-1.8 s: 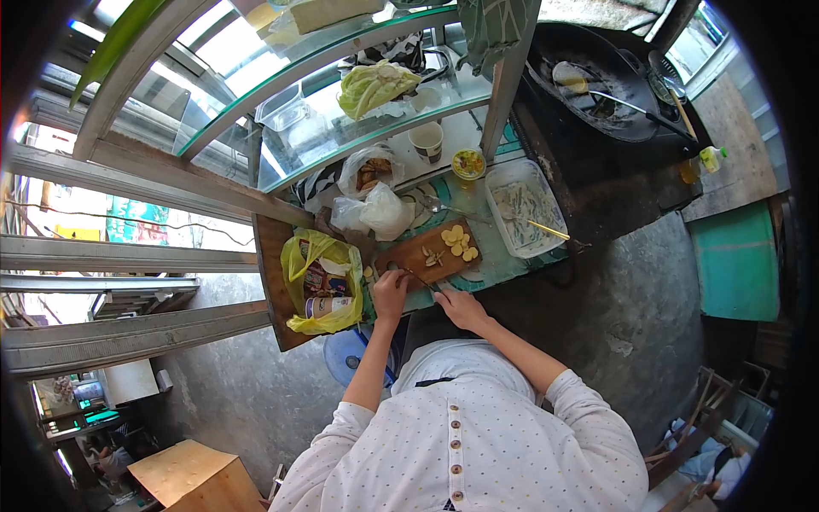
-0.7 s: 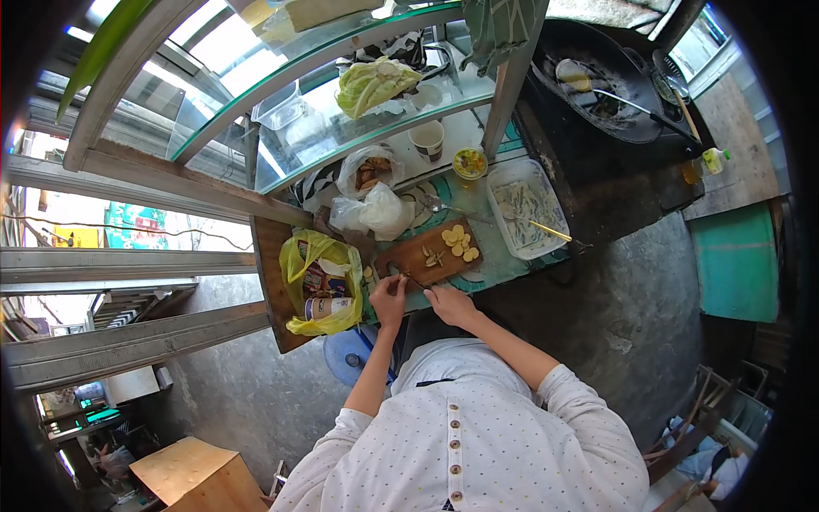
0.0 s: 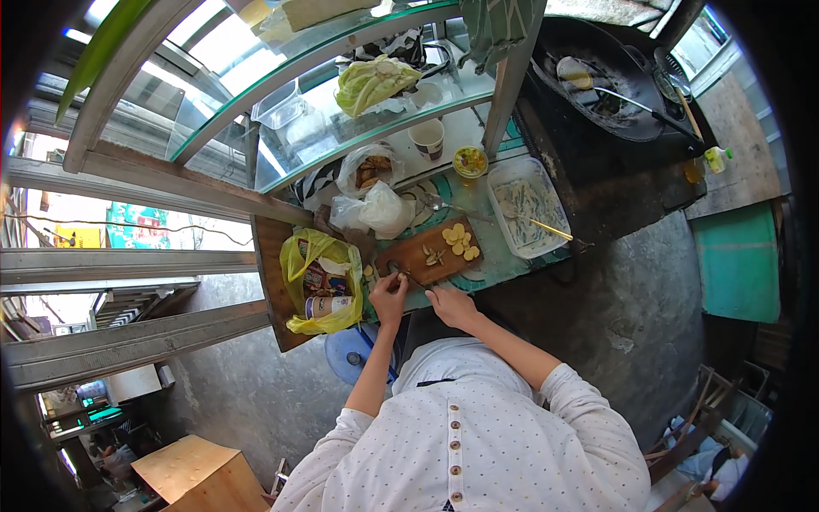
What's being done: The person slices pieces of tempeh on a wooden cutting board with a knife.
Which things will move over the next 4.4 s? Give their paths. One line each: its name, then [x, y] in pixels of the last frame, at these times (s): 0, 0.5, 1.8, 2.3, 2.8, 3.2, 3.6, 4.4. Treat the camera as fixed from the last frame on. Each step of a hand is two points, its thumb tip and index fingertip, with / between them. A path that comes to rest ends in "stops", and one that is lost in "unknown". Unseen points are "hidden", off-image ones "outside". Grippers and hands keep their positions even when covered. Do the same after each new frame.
kitchen knife: [418, 284] [415, 280] [438, 279] [436, 279] [435, 288] [436, 294] [430, 292] [423, 284]
right hand: [429, 292]/[437, 297] [425, 289]/[433, 294] [445, 280]/[448, 299] [443, 284]/[446, 303] [443, 291]/[448, 303] [444, 300]/[450, 308] [440, 299]/[448, 308] [432, 292]/[443, 299]

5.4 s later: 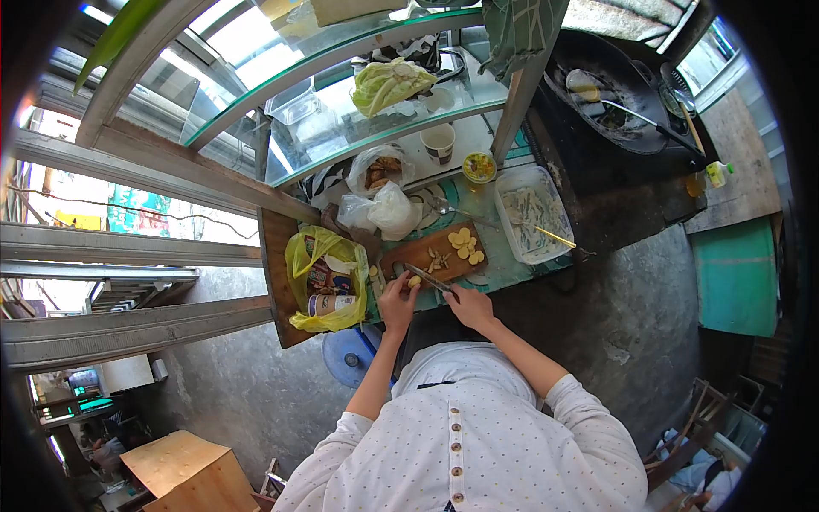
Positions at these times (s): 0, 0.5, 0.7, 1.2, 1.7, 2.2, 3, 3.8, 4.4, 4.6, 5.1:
kitchen knife: [435, 283] [447, 281] [458, 275] [456, 281] [458, 273] [439, 291] [441, 290] [434, 295] [433, 288] [442, 287] [442, 297]
left hand: [416, 286]/[408, 273] [423, 280]/[425, 265] [419, 278]/[418, 260] [425, 281]/[428, 262] [417, 288]/[410, 270] [418, 288]/[409, 277] [419, 288]/[409, 277] [415, 288]/[408, 283] stops
right hand: [448, 294]/[454, 294] [457, 294]/[465, 290] [467, 290]/[474, 290] [466, 295]/[473, 290] [470, 288]/[476, 290] [455, 302]/[460, 304] [454, 298]/[458, 305] [446, 303]/[453, 307] [441, 291]/[446, 299] [452, 294]/[454, 310] [447, 305]/[453, 309]

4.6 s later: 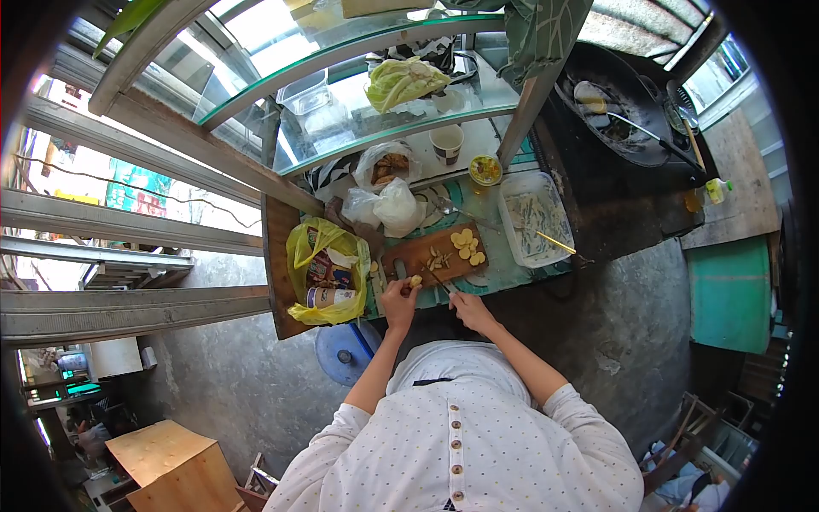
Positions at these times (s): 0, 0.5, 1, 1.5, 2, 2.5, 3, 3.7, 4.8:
kitchen knife: [443, 285] [442, 296] [433, 294] [432, 290] [443, 286] [437, 284] [450, 287] [458, 273] [358, 275]
pale yellow chunk of tempeh: [415, 280] [418, 281] [417, 281] [415, 283] [409, 277] [402, 277] [395, 269] hidden hidden
small pile of peel trimmings: [438, 260] [438, 260] [438, 260] [438, 260] [438, 260] [438, 260] [438, 260] [432, 261] [318, 271]
left hand: [419, 287]/[411, 281] [416, 288]/[410, 281] [418, 289]/[411, 284] [418, 288]/[411, 281] [411, 282]/[405, 277] [395, 278]/[405, 279] [400, 272]/[390, 264] [429, 278]/[417, 255] [324, 275]/[317, 269]
right hand: [452, 294]/[453, 309] [447, 303]/[452, 308] [446, 303]/[453, 306] [445, 297]/[451, 302] [451, 286]/[454, 299] [448, 289]/[448, 305] [462, 290]/[463, 298] [466, 283]/[468, 284] [373, 281]/[379, 277]

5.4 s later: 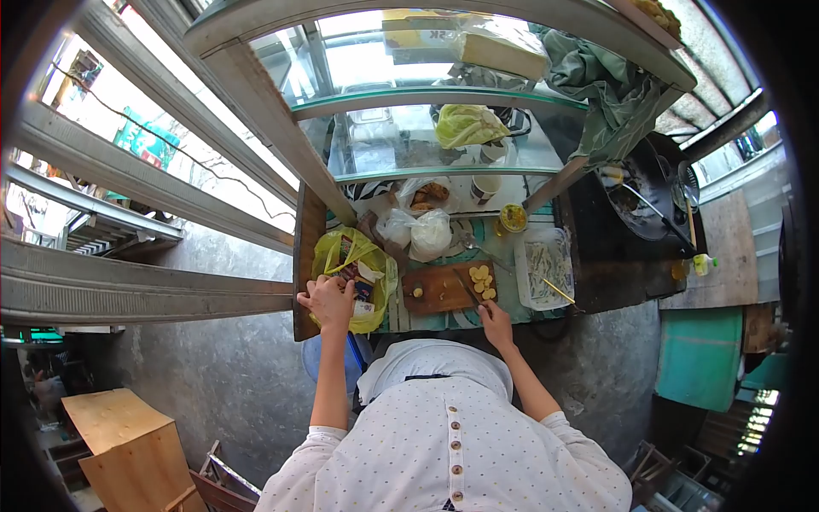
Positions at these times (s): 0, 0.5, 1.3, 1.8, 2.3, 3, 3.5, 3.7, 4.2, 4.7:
kitchen knife: [471, 292] [462, 302] [454, 301] [442, 296] [462, 307] [470, 309] [457, 313] [468, 317] stops
pale yellow chunk of tempeh: [417, 292] [417, 292] [417, 292] [417, 292] [416, 279] [439, 291] [436, 292] [434, 294] [449, 300] [449, 300]
left hand: [348, 285]/[341, 284] [439, 308]/[439, 294] [433, 286]/[433, 281] [345, 287]/[342, 280] [420, 287]/[417, 278] [441, 294]/[437, 284] [438, 296]/[434, 289] [435, 298]/[432, 289] [451, 305]/[450, 295] [451, 305]/[456, 293]
right hand: [481, 307]/[483, 307] [473, 312]/[472, 312] [468, 313]/[464, 314] [457, 307]/[456, 307] [473, 329]/[475, 313] [474, 325]/[476, 327] [467, 314]/[463, 327] [481, 319]/[478, 330] stops

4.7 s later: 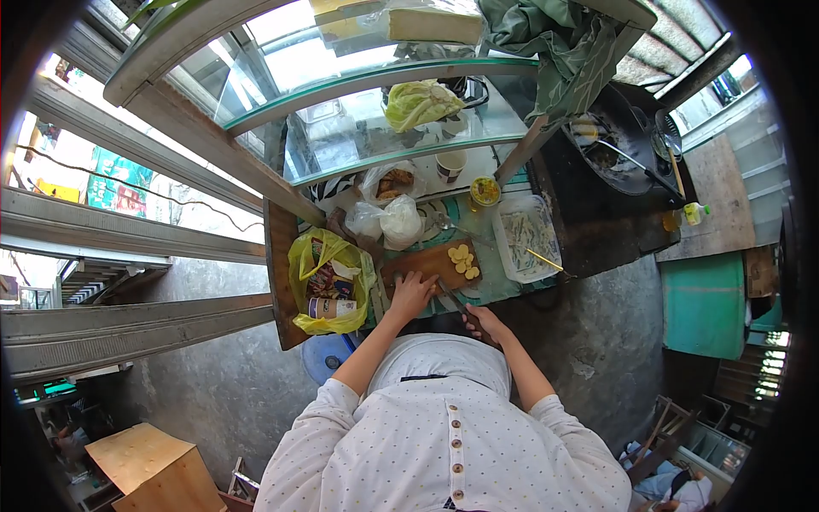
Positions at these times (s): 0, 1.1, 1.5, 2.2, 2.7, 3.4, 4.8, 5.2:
kitchen knife: [454, 301] [369, 296] [432, 290] [448, 298] [443, 296] [449, 299] [441, 294] [447, 298]
pale yellow chunk of tempeh: [431, 285] [333, 304] [401, 284] [431, 276] stops
left hand: [433, 290]/[436, 277] [325, 305]/[323, 294] [400, 289]/[395, 277] [428, 284]/[429, 276] stops
right hand: [468, 302]/[465, 318] [372, 296]/[383, 298] [434, 284]/[440, 293] [455, 301]/[457, 312] [452, 297]/[456, 309] [457, 300]/[459, 311] [447, 293]/[450, 304] [455, 300]/[457, 311]

